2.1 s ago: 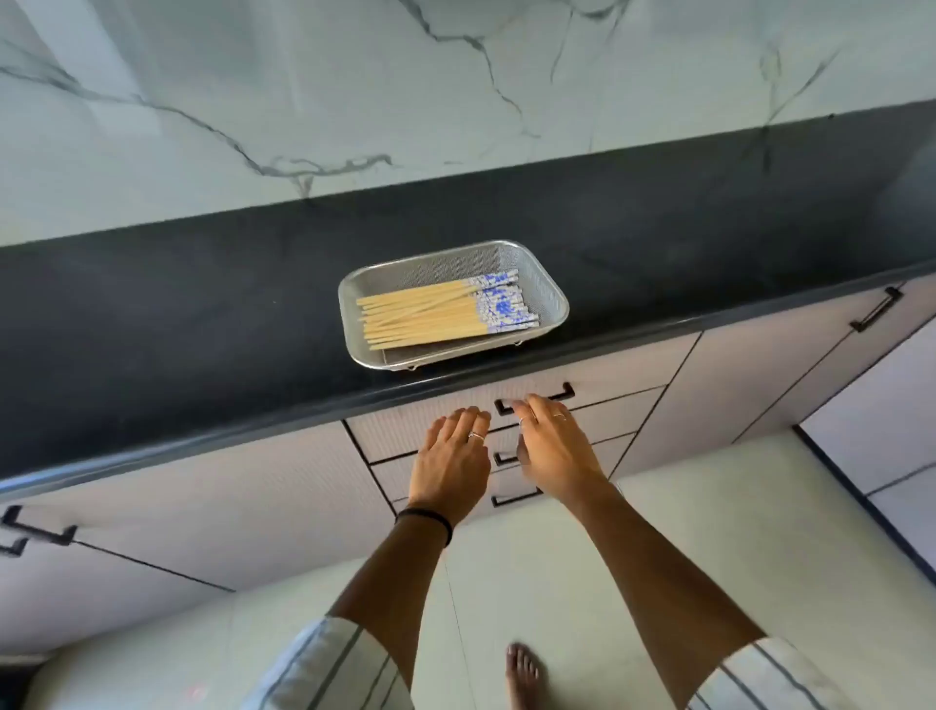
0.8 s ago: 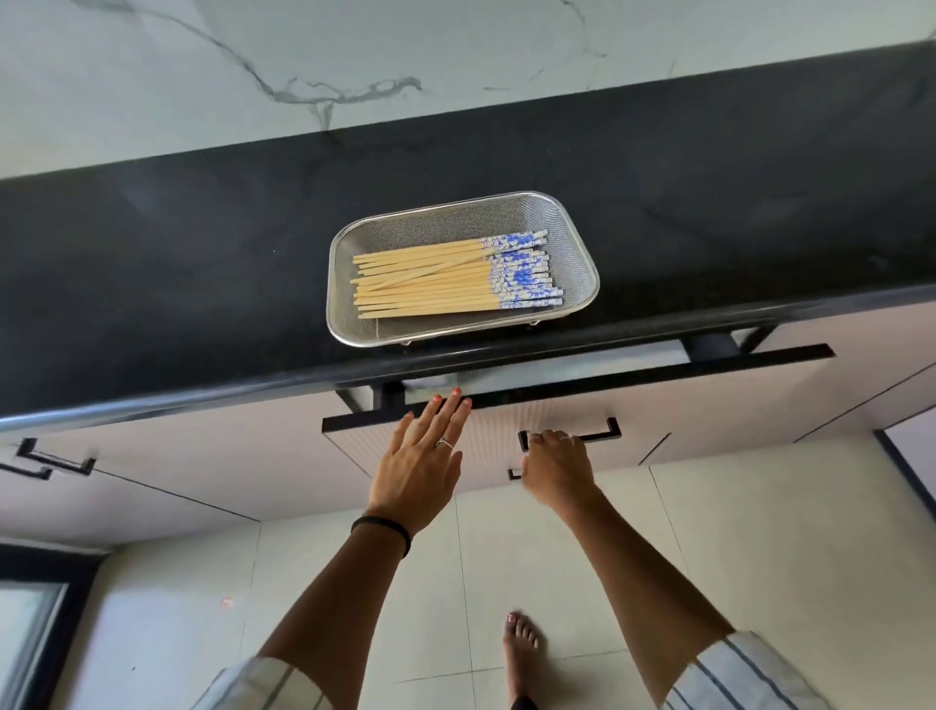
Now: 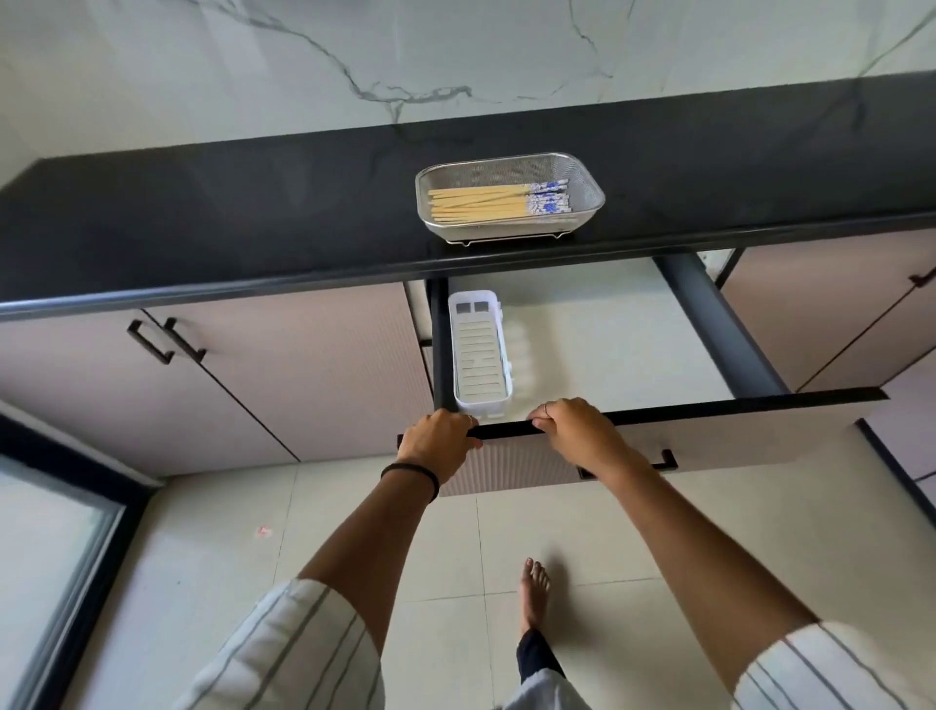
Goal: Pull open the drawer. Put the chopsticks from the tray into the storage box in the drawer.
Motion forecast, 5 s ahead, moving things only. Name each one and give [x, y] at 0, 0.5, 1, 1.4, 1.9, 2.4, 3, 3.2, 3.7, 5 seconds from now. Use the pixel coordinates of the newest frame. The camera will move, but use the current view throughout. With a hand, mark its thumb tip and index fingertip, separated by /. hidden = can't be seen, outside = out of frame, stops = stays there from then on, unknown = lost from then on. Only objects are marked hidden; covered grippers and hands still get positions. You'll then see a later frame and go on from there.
pink-fronted kitchen drawer: [600, 359] [615, 405] [620, 412] [623, 414] [620, 429] stops
bunch of blue-patterned wooden chopsticks: hidden hidden hidden hidden hidden [502, 221] [503, 225] [503, 209] [521, 222] [479, 407]
left hand: [478, 436]/[473, 424] [489, 531]/[481, 507] [499, 541]/[482, 527] [510, 484]/[485, 496] [457, 245]/[424, 222] [462, 237]/[415, 201] [466, 242]/[412, 206] [467, 242]/[412, 207] [447, 218]/[411, 209] [445, 225]/[428, 222]
right hand: [540, 420]/[531, 422] [548, 508]/[543, 500] [552, 520]/[546, 515] [534, 460]/[517, 465] [513, 213]/[504, 217] [515, 230]/[513, 212] [516, 228]/[511, 219] [521, 215]/[519, 214] [519, 241]/[519, 252] [484, 427]/[472, 423]

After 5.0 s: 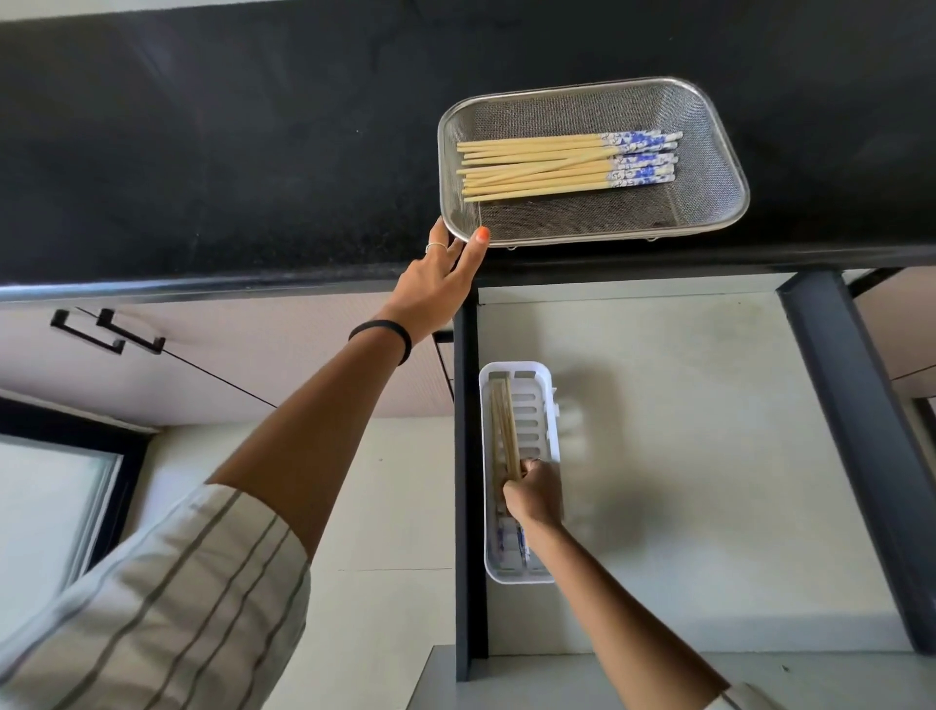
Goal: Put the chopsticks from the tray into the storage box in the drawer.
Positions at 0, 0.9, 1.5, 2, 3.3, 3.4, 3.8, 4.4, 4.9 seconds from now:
right hand: [516, 494]/[502, 490] [519, 510]/[512, 471] [514, 503]/[505, 495] [504, 467]/[505, 428] [511, 452]/[508, 432] [507, 455]/[507, 423] [513, 472]/[512, 451] [517, 479]/[508, 457] [637, 200]/[611, 200]

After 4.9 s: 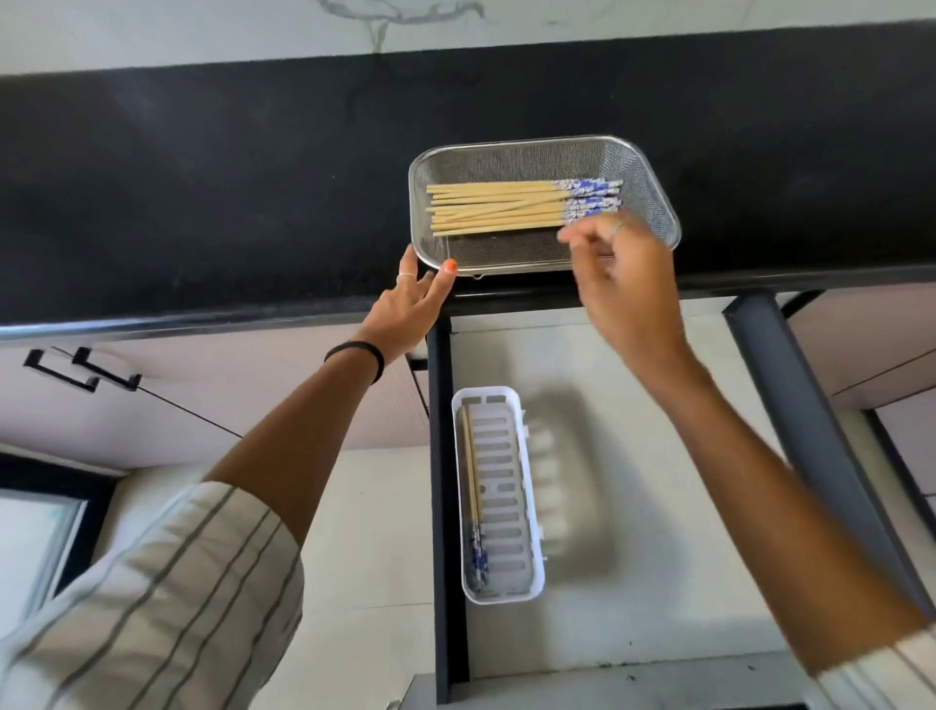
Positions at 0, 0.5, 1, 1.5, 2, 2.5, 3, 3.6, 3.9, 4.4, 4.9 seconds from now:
bunch of blue-patterned wooden chopsticks: hidden [523, 226] [524, 234] [522, 229] [546, 250] [516, 487] [491, 491] [482, 492] stops
left hand: [453, 265]/[417, 235] [452, 268]/[417, 233] [453, 269]/[421, 233] [452, 271]/[420, 233] [456, 273]/[420, 236] [444, 284]/[427, 253] [453, 269]/[422, 236] [455, 272]/[420, 239] [448, 270]/[421, 257] [454, 273]/[420, 238] [454, 273]/[423, 239]
right hand: [578, 238]/[557, 238] [557, 243]/[542, 216] [553, 243]/[543, 224] [557, 235]/[542, 243] [566, 290]/[552, 301] [502, 502]/[510, 495] [499, 501]/[493, 492] [505, 522]/[497, 497] [498, 527]/[499, 495] [499, 543]/[489, 502] [489, 519]/[484, 481]

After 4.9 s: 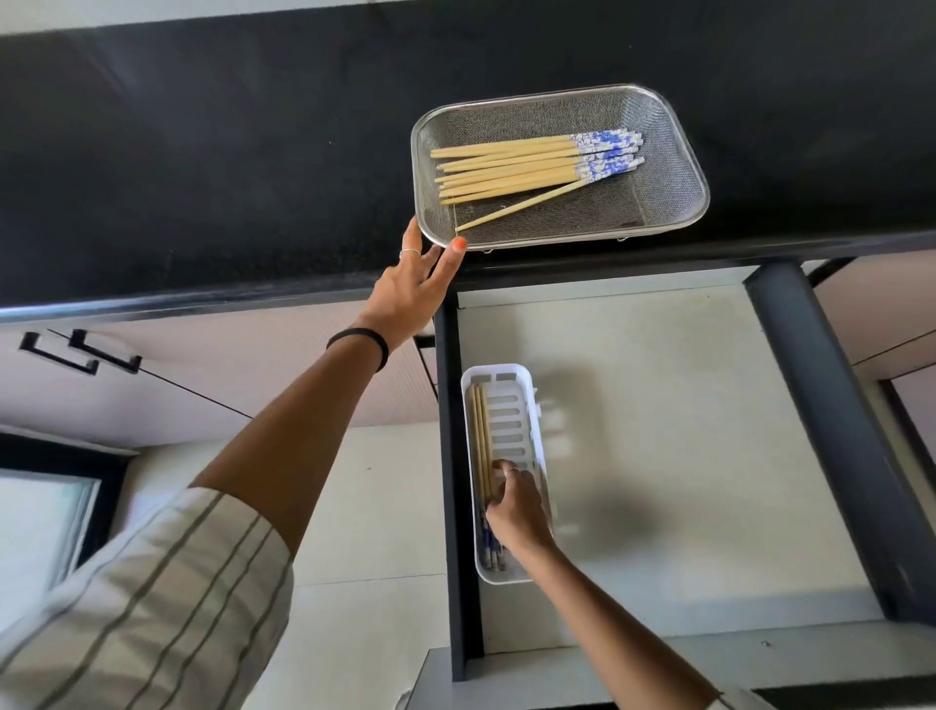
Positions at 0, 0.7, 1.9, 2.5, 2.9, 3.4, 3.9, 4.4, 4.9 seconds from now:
bunch of blue-patterned wooden chopsticks: hidden hidden [549, 190] [548, 200] [538, 151] [544, 137] [533, 436] [513, 469] [500, 473]
left hand: [463, 245]/[428, 208] [462, 246]/[427, 208] [463, 245]/[426, 209] [461, 245]/[418, 211] [462, 247]/[422, 213] [471, 244]/[433, 216] [463, 243]/[429, 222] stops
right hand: [501, 499]/[495, 461] [504, 502]/[498, 471] [560, 212]/[538, 169] [564, 204]/[544, 197] [570, 160]/[551, 159] [544, 181]/[522, 189] [520, 437]/[518, 441] [512, 468]/[511, 458] [523, 478]/[517, 454]

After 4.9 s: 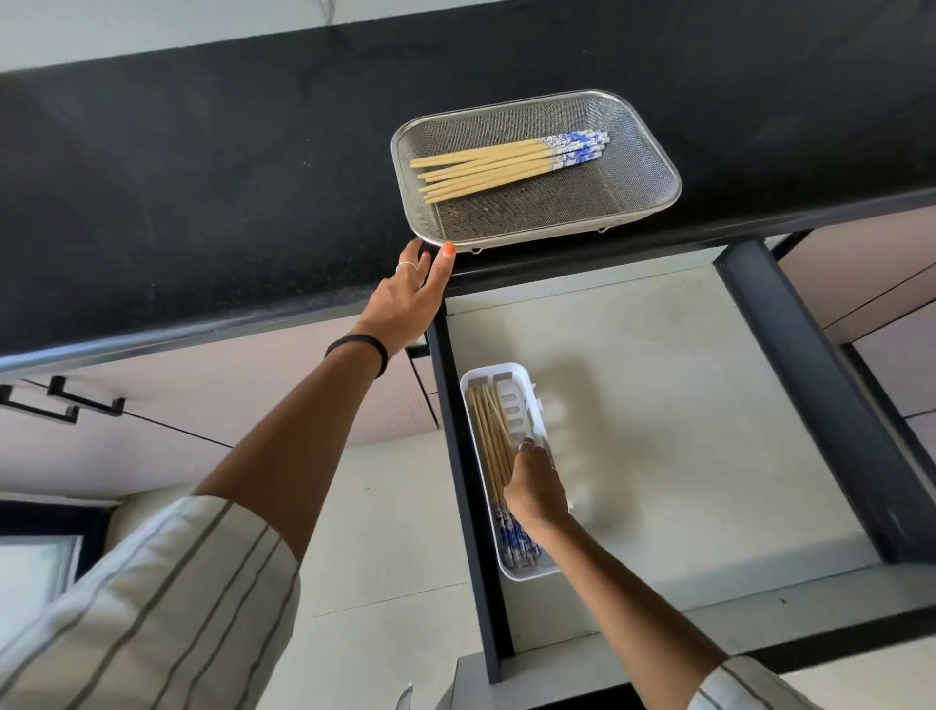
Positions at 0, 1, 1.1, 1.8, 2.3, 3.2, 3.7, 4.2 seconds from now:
bunch of blue-patterned wooden chopsticks: hidden hidden hidden [516, 174] [518, 191] [522, 66] [549, 408] [526, 459]
left hand: [451, 250]/[419, 237] [450, 248]/[418, 235] [448, 246]/[411, 225] [441, 234]/[405, 225] [438, 235]/[403, 224] [445, 229]/[412, 234] [449, 230]/[423, 238] [450, 231]/[431, 245]
right hand: [532, 473]/[523, 451] [510, 436]/[504, 426] [517, 384]/[510, 378] [531, 192]/[520, 147] [534, 192]/[516, 186] [522, 91]/[509, 109] [530, 398]/[528, 408] [528, 455]/[519, 447]

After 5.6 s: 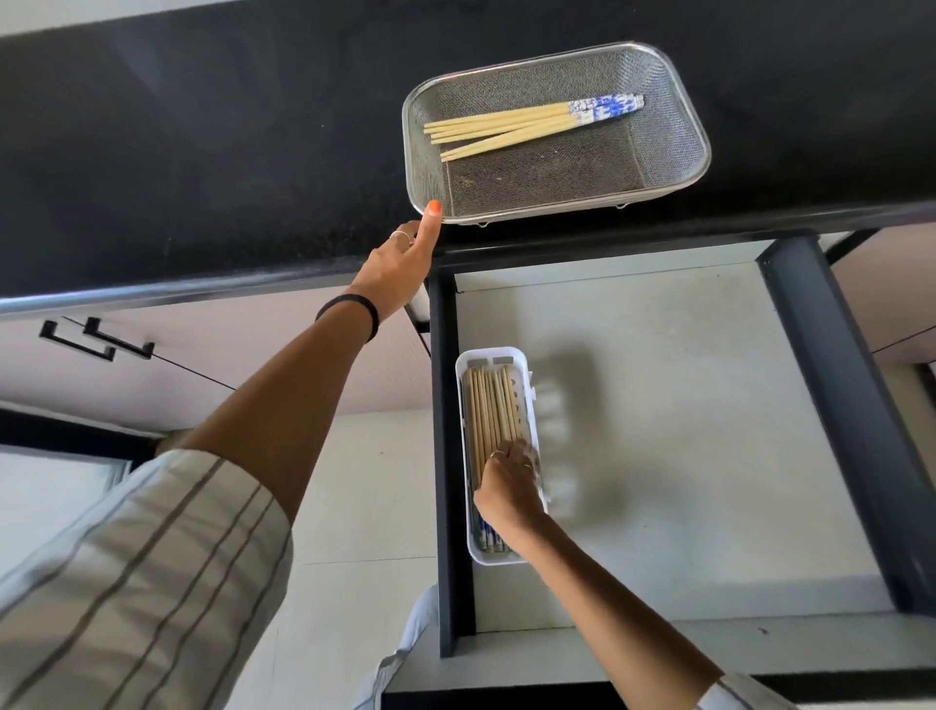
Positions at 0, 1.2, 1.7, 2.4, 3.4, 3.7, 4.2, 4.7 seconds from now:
right hand: [495, 485]/[509, 447] [496, 488]/[505, 439] [494, 479]/[516, 438] [512, 469]/[507, 421] [487, 485]/[503, 444] [495, 482]/[515, 444] [500, 495]/[511, 447] [500, 485]/[518, 443]

